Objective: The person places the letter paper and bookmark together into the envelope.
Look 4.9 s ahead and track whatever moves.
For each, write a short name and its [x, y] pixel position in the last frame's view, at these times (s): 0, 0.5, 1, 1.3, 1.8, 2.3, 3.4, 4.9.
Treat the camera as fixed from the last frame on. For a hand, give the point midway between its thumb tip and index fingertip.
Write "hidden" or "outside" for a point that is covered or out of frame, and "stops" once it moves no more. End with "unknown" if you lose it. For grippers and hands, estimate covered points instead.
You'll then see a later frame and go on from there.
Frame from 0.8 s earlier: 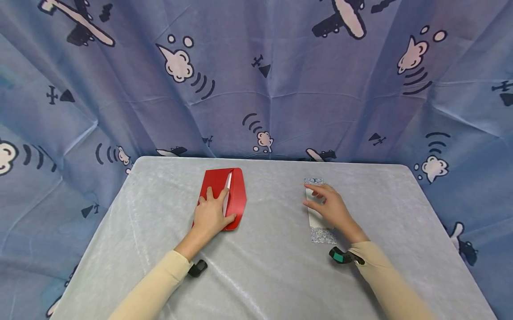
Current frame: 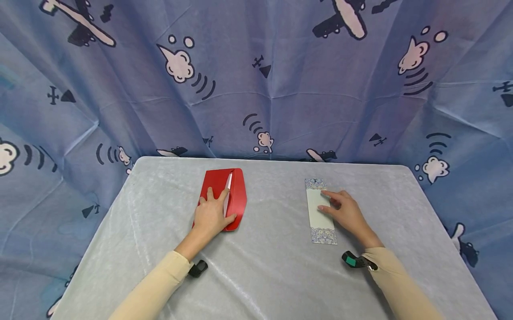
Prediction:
red envelope: [223, 199] [223, 199] [223, 199] [223, 199] [223, 199] [223, 199] [223, 199] [236, 205]
patterned bookmark with green tassel: [320, 210] [320, 210] [320, 210] [320, 209] [320, 208] [320, 209] [319, 210] [306, 208]
left hand: [240, 202] [240, 202] [240, 201] [240, 201] [240, 202] [240, 202] [239, 202] [252, 208]
right hand: [329, 199] [325, 202] [325, 201] [325, 200] [329, 199] [330, 201] [330, 200] [316, 195]

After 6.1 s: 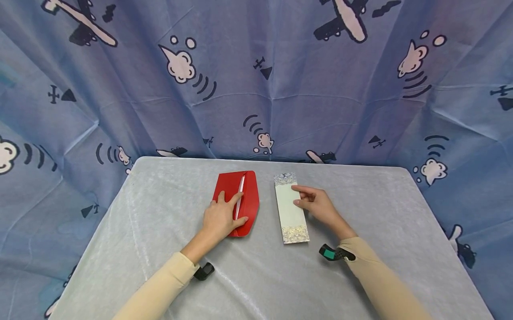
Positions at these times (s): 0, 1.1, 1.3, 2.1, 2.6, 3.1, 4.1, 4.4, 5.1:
patterned bookmark with green tassel: [291, 207] [270, 208] [268, 208] [264, 207] [263, 206] [260, 205] [258, 203] [257, 203] [254, 201]
right hand: [301, 194] [279, 195] [277, 196] [272, 195] [271, 192] [270, 191] stops

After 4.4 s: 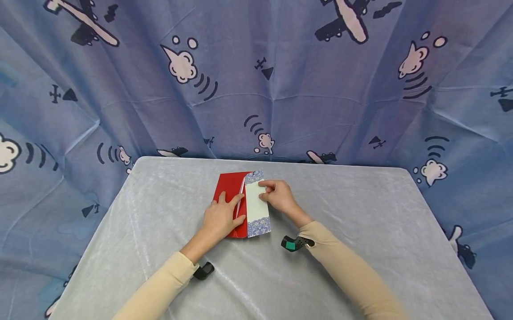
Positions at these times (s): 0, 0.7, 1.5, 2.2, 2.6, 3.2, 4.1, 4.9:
patterned bookmark with green tassel: [257, 204] [255, 201] [249, 203] [247, 204] stops
right hand: [268, 190] [267, 189] [262, 191] [258, 192] [255, 193] [253, 192] [252, 194] [268, 171]

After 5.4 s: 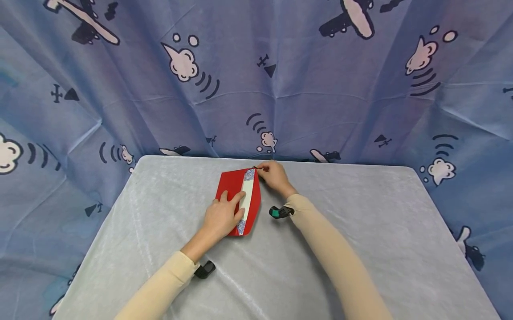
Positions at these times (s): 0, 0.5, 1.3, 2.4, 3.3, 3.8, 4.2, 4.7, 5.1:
right hand: [265, 169] [262, 173] [261, 186] [255, 189] [255, 196] [253, 197] stops

